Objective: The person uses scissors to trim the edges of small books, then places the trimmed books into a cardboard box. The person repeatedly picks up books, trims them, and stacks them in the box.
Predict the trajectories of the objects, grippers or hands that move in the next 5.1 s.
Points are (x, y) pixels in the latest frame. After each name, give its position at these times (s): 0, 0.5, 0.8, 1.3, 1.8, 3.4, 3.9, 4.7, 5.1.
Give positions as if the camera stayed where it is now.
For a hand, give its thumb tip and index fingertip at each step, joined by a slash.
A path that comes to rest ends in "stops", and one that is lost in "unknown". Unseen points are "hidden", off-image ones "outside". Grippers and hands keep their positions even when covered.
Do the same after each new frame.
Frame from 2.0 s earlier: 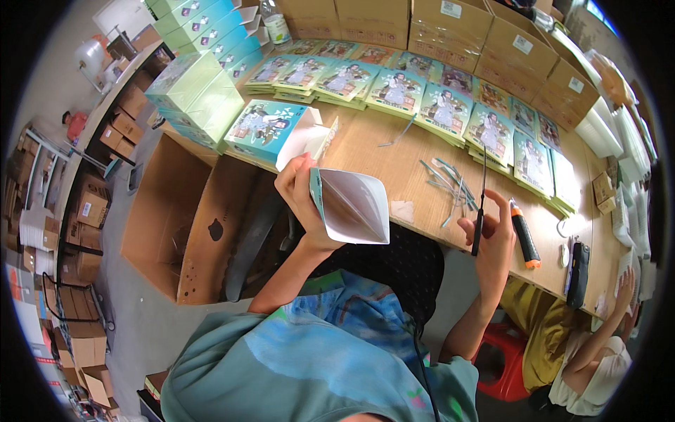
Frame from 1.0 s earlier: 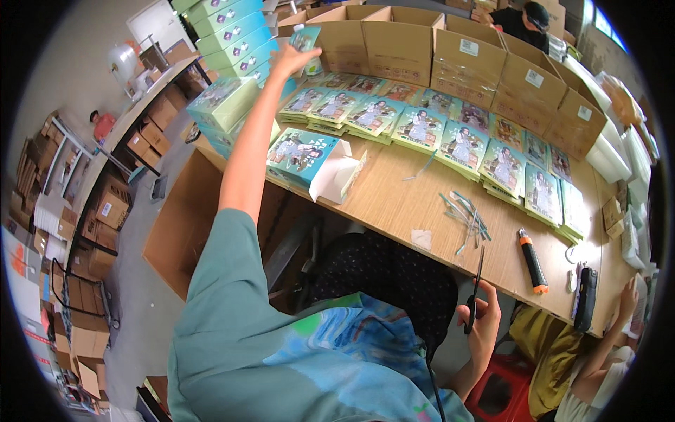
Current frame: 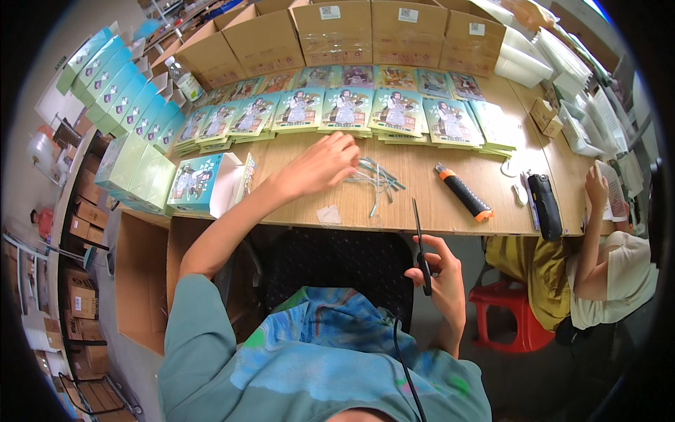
black scissors: (421, 250) (425, 251) (432, 249) (414, 241) (397, 239) (324, 228) (323, 209) (334, 222) (368, 208)
bunch of thin teal trimmed strips: (374, 179) (383, 184) (385, 176) (73, 205) hidden hidden hidden hidden hidden
teal and green illustrated box: (206, 184) (206, 184) (206, 184) (206, 184) (206, 184) (71, 41) (77, 51) (71, 52) (71, 52)
left hand: (350, 180)/(351, 161) (361, 187)/(368, 176) (365, 177)/(361, 169) (80, 216)/(79, 217) (122, 221)/(108, 207) (89, 26)/(82, 20) (95, 29)/(89, 27) unknown
right hand: (399, 272)/(417, 242) (403, 274)/(419, 242) (410, 272)/(423, 239) (398, 262)/(407, 235) (381, 264)/(390, 234) (316, 256)/(324, 227) (314, 240)/(322, 209) (325, 251)/(344, 225) (361, 243)/(381, 214)

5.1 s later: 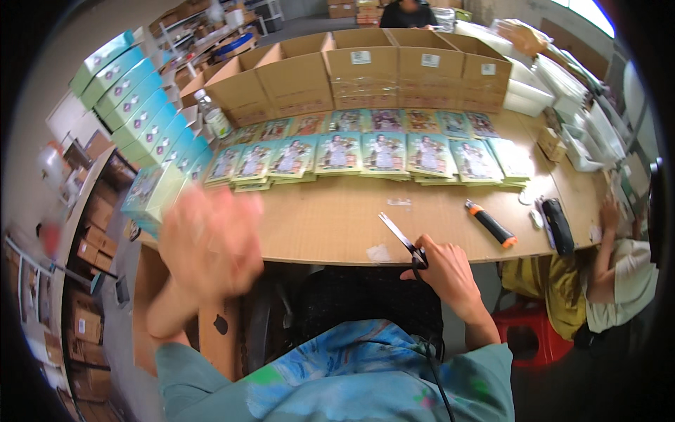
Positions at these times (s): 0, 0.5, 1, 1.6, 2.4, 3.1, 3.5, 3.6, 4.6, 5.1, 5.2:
black scissors: (408, 245) (419, 225) (425, 228) (430, 261) (430, 265) (419, 285) (404, 299) (402, 297) (406, 269) (408, 235) (408, 235)
teal and green illustrated box: (151, 192) (151, 192) (155, 191) (169, 200) (341, 230) (348, 231) (344, 234) stops
clear plastic wrap: hidden hidden (155, 191) (168, 200) (340, 230) (346, 232) (343, 234) stops
left hand: (235, 220)/(245, 198) (168, 218)/(150, 201) (162, 203)/(125, 194) (177, 222)/(145, 209) (350, 279)/(330, 236) (356, 273)/(357, 250) (350, 273)/(352, 256) (348, 271)/(350, 256) (349, 278)/(349, 247) (340, 278)/(347, 247) (338, 279)/(345, 248)
right hand: (403, 277)/(419, 250) (422, 252)/(432, 227) (425, 245)/(437, 234) (427, 281)/(438, 264) (424, 285)/(435, 270) (424, 314)/(428, 286) (419, 340)/(405, 304) (423, 336)/(402, 305) (424, 293)/(420, 270) (444, 243)/(449, 213) (460, 229)/(469, 204)

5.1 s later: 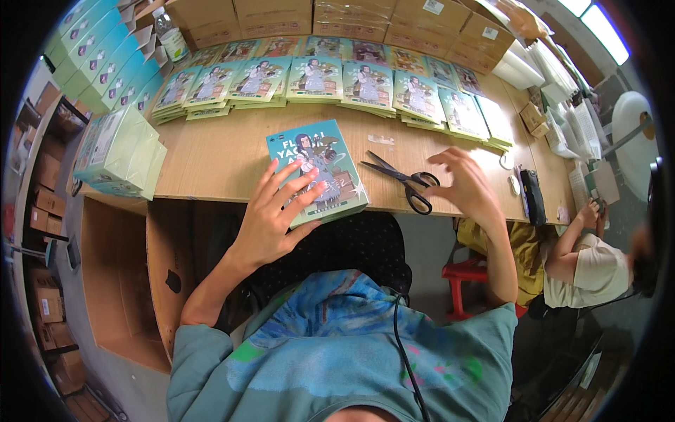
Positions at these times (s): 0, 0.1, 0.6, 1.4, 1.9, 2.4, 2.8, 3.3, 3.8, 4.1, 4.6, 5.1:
teal and green illustrated box: (316, 173) (315, 173) (313, 172) (311, 173) (317, 174) (316, 177) (317, 175) (313, 174) (319, 188) (325, 181) (322, 209) (361, 197)
orange and black utility knife: (466, 172) (465, 171) (425, 204) (372, 196) (362, 138) (453, 165) stops
clear plastic wrap: (316, 173) (315, 173) (313, 172) (311, 173) (317, 174) (316, 177) (322, 178) (302, 165) (281, 172) (301, 176) (270, 223) (301, 199)
left hand: (312, 223)/(323, 187) (309, 224)/(321, 188) (313, 216)/(280, 154) (309, 210)/(271, 152) (312, 214)/(280, 155) (319, 180)/(323, 172) (330, 194)/(328, 183) (265, 134)/(262, 165) (251, 134)/(237, 149) (286, 153)/(288, 152) (284, 165)/(299, 145) (290, 172)/(290, 180)
right hand: (426, 191)/(433, 161) (443, 180)/(455, 156) (432, 213)/(428, 190) (380, 209)/(371, 184) (368, 151)/(366, 130) (455, 172)/(454, 153) (341, 196)/(340, 183) (307, 221)/(322, 189) (328, 242)/(342, 195) (318, 225)/(332, 174) (335, 248)/(335, 213) (383, 235)/(391, 203)

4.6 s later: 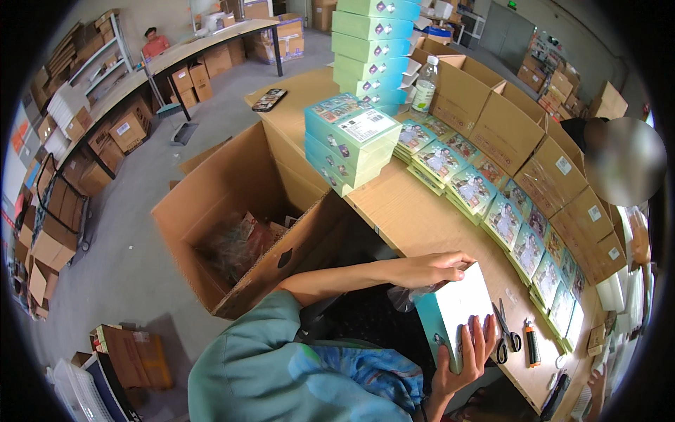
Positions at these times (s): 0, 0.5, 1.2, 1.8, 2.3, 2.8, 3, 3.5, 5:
teal and green illustrated box: (458, 314) (479, 324) (496, 312) (523, 322) (526, 327) (501, 302) (504, 282) (513, 231) (517, 270)
clear plastic wrap: (413, 294) (453, 298) (452, 303) (445, 277) (213, 227) hidden hidden hidden hidden
left hand: (465, 270)/(469, 260) (465, 277)/(455, 281) (473, 271)/(465, 279) (442, 208)/(450, 233) (241, 157)/(216, 159) (437, 205)/(444, 169) (503, 254)/(513, 191) (508, 277)/(540, 249) (497, 323)/(520, 301)
right hand: (444, 344)/(464, 323) (473, 357)/(490, 340) (509, 350)/(510, 330) (524, 344)/(522, 317) (526, 355)/(524, 329) (511, 332)/(506, 309) (516, 310)/(510, 284) (543, 295)/(529, 264) (493, 325)/(548, 297)

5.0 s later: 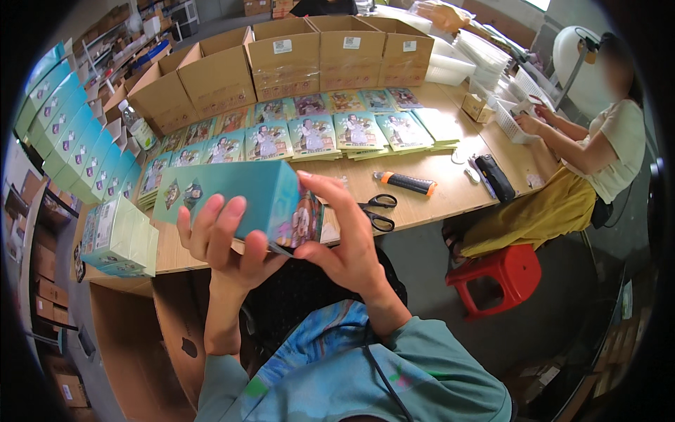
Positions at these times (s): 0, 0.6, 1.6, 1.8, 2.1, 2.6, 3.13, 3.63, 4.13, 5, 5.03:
teal and green illustrated box: (237, 200) (222, 220) (223, 223) (213, 216) (216, 214) (196, 215) (217, 232) (205, 286) (194, 226) (166, 176) (152, 176)
stack of illustrated card packets: hidden hidden (234, 217) (219, 208) (232, 209) (208, 210) (234, 230) (243, 281) (256, 243) (281, 183) (286, 179)
left hand: (302, 238)/(259, 222) (262, 250)/(263, 174) (248, 263)/(184, 169) (249, 265)/(142, 161) (237, 253)/(196, 158) (224, 250)/(162, 160) (237, 274)/(198, 179) (234, 328)/(215, 240) (218, 248)/(239, 183) (195, 205)/(217, 133) (185, 205)/(195, 125)
right hand: (284, 253)/(300, 173) (291, 204)/(288, 189) (303, 177)/(282, 173) (252, 208)/(227, 213) (283, 188)/(292, 162) (242, 262)/(240, 248) (231, 206)/(221, 174) (227, 223)/(221, 219) (256, 220)/(241, 212) (301, 189)/(296, 176) (313, 184)/(307, 171)

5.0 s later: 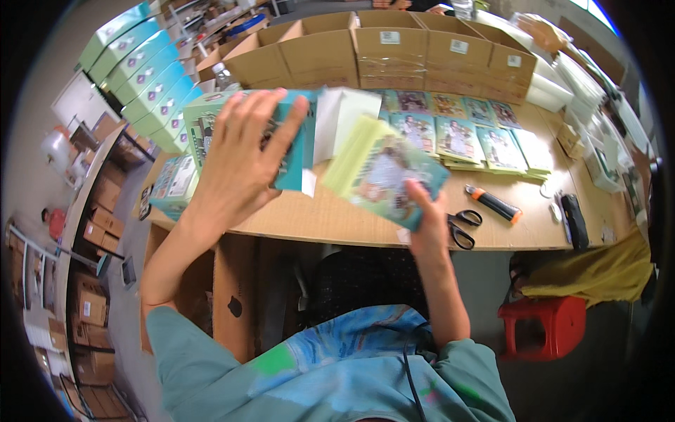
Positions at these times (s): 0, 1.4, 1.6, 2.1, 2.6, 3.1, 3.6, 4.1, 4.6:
teal and green illustrated box: (249, 139) (193, 192) (90, 192) (155, 178) (338, 144) (127, 48) (118, 12) stops
stack of illustrated card packets: (386, 173) (356, 217) stops
illustrated teal and green card packet: hidden (403, 195) (405, 190) (331, 224) (331, 224) (331, 224) (368, 208) stops
left hand: (277, 174)/(306, 99) (235, 195)/(187, 172) (120, 195)/(50, 212) (97, 174)/(108, 144) (304, 290)/(224, 184) (115, 91)/(44, 110) unknown
right hand: (410, 184)/(406, 169) (464, 211)/(460, 205) (448, 188)/(442, 198) (309, 236)/(314, 172) (296, 232)/(356, 182) (282, 229)/(313, 173) (357, 244)/(357, 212) (368, 245)/(372, 214) (437, 234)/(442, 209)

